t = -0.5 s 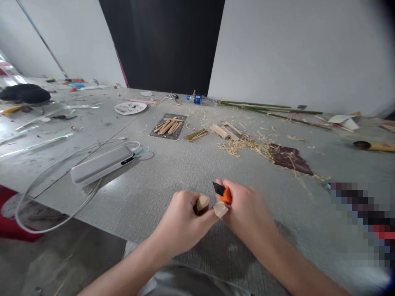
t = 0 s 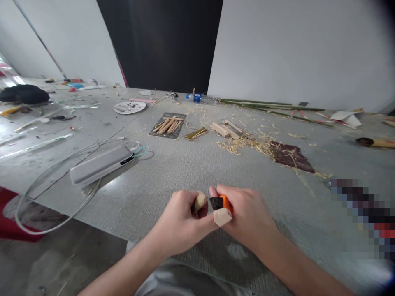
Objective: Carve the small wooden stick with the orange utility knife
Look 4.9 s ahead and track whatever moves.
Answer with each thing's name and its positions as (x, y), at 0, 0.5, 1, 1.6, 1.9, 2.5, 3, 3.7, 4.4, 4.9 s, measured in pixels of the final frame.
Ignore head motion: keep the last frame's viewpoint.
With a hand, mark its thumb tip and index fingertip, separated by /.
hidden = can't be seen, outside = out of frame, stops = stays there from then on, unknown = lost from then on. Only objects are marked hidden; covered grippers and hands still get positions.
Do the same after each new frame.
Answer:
orange utility knife: (224, 203) (222, 204) (237, 183) (240, 168) (252, 137) (247, 132) (255, 134) (251, 137) (247, 138) (229, 140)
small wooden stick: (199, 202) (202, 204) (222, 213) (205, 190) (190, 139) (187, 143) (186, 152) (193, 149) (193, 151) (197, 155)
left hand: (229, 220)/(194, 217) (229, 220)/(196, 219) (242, 220)/(209, 228) (221, 196)/(202, 206) (203, 144)/(187, 150) (188, 143)/(186, 146) (192, 146)/(191, 150) (197, 148)/(195, 156) (205, 156)/(196, 160) (216, 161)/(195, 166)
right hand: (208, 195)/(226, 210) (211, 196)/(222, 210) (226, 178)/(231, 192) (221, 163)/(246, 175) (229, 125)/(244, 141) (234, 125)/(247, 129) (242, 128)/(255, 133) (238, 131)/(250, 139) (232, 132)/(243, 137) (221, 142)/(236, 147)

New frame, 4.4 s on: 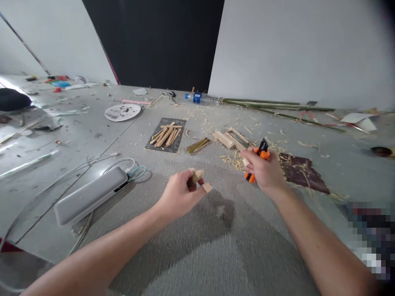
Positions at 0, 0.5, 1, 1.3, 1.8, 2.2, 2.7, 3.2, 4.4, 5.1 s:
orange utility knife: (257, 160) (238, 169) (225, 184) (222, 188) (220, 192) (217, 190) (221, 179) (253, 180) hidden (229, 195)
small wooden stick: (196, 178) (201, 189) (202, 188) (202, 190) (203, 189) (201, 189) (210, 198) (208, 194) stops
left hand: (209, 186)/(200, 188) (224, 201)/(199, 202) (223, 206)/(198, 200) (221, 206)/(199, 202) (220, 206)/(198, 203) (220, 203)/(197, 204) (226, 199)/(201, 207) (219, 198)/(203, 207) (213, 195)/(197, 204) (225, 210)/(202, 206)
right hand: (239, 151)/(252, 158) (229, 169)/(247, 181) (211, 182)/(227, 188) (209, 187)/(223, 194) (208, 195)/(220, 197) (210, 184)/(217, 196) (219, 174)/(220, 186) (233, 174)/(255, 193) unknown

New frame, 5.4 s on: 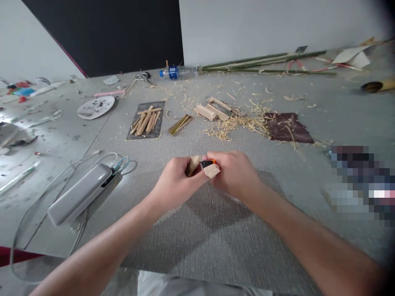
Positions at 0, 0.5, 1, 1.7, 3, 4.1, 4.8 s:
orange utility knife: (212, 163) (212, 171) (210, 172) (219, 159) (218, 149) (216, 171) (219, 171)
small wooden stick: (193, 165) (192, 173) (192, 175) (195, 177) (186, 160) (189, 161) (190, 161)
left hand: (216, 175)/(189, 179) (214, 182)/(188, 185) (213, 184)/(186, 188) (212, 180)/(195, 188) (190, 164)/(193, 170) (192, 164)/(192, 175) (193, 163)/(190, 174)
right hand: (208, 168)/(215, 172) (204, 177)/(212, 176) (205, 180)/(211, 179) (218, 161)/(220, 165) (203, 150)/(222, 162) (208, 176)/(213, 179) (210, 176)/(214, 178)

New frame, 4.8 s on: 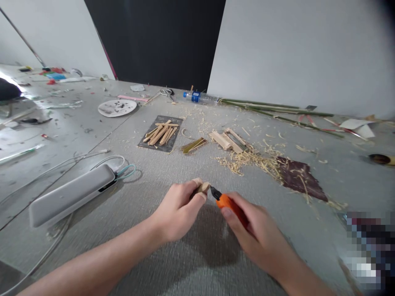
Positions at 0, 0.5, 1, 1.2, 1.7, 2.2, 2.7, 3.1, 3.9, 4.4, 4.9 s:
orange utility knife: (231, 208) (230, 209) (231, 209) (238, 193) (241, 197) (240, 195) (240, 191) (235, 193) (235, 206) stops
small wooden stick: (202, 189) (202, 190) (202, 191) (205, 202) (202, 190) (204, 187) (203, 185) (204, 182) (203, 185) (202, 186) (204, 183)
left hand: (205, 191)/(200, 204) (205, 193)/(201, 205) (215, 204)/(195, 207) (218, 203)/(197, 214) (207, 194)/(198, 206) (207, 187)/(201, 203) (206, 185)/(203, 200) (206, 182)/(211, 191) (209, 190)/(206, 197) (209, 190)/(200, 198) (209, 187)/(207, 195)
right hand: (221, 212)/(223, 215) (221, 211)/(221, 215) (220, 213)/(225, 217) (232, 194)/(238, 202) (229, 199)/(238, 207) (229, 197)/(232, 187) (235, 197)/(231, 197) (233, 200)/(228, 200) (227, 209)/(222, 197) (227, 209)/(222, 198) (228, 206)/(222, 196)

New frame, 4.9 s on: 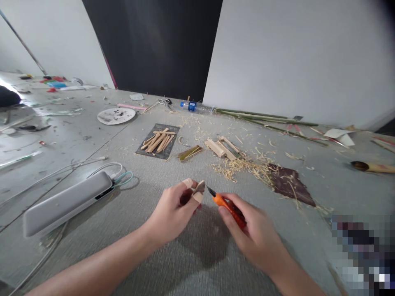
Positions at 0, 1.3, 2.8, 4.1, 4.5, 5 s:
orange utility knife: (228, 209) (228, 210) (227, 216) (226, 213) (225, 217) (223, 212)
small wooden stick: (198, 189) (197, 191) (194, 198) stops
left hand: (203, 193)/(202, 201) (200, 200)/(198, 192) (214, 214)/(200, 210) (216, 211)/(191, 213) (218, 217)/(194, 217) (216, 209)/(190, 214)
right hand: (221, 211)/(216, 202) (219, 213)/(215, 202) (216, 220)/(215, 215) (217, 215)/(224, 222) (213, 221)/(223, 227) (211, 217)/(222, 216)

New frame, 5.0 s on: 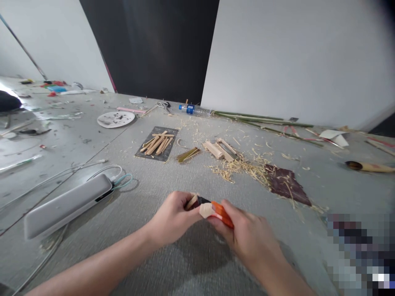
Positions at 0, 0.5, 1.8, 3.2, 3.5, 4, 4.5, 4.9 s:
orange utility knife: (220, 212) (242, 193) (223, 214) (223, 210) (223, 212) (223, 212) (236, 198) (224, 211)
small wooden stick: (192, 201) (195, 209) (193, 202) (193, 200) (193, 202) (194, 202) (197, 209) (194, 205)
left hand: (213, 209)/(188, 215) (216, 214)/(191, 221) (213, 217)/(190, 216) (213, 214)/(189, 215) (214, 214)/(192, 216) (214, 212)/(188, 215) (218, 220)/(190, 219) (217, 219)/(192, 219)
right hand: (209, 217)/(220, 216) (231, 195)/(242, 207) (211, 218)/(229, 225) (214, 214)/(225, 220) (212, 217)/(225, 223) (213, 217)/(221, 219) (225, 198)/(233, 207) (213, 216)/(226, 221)

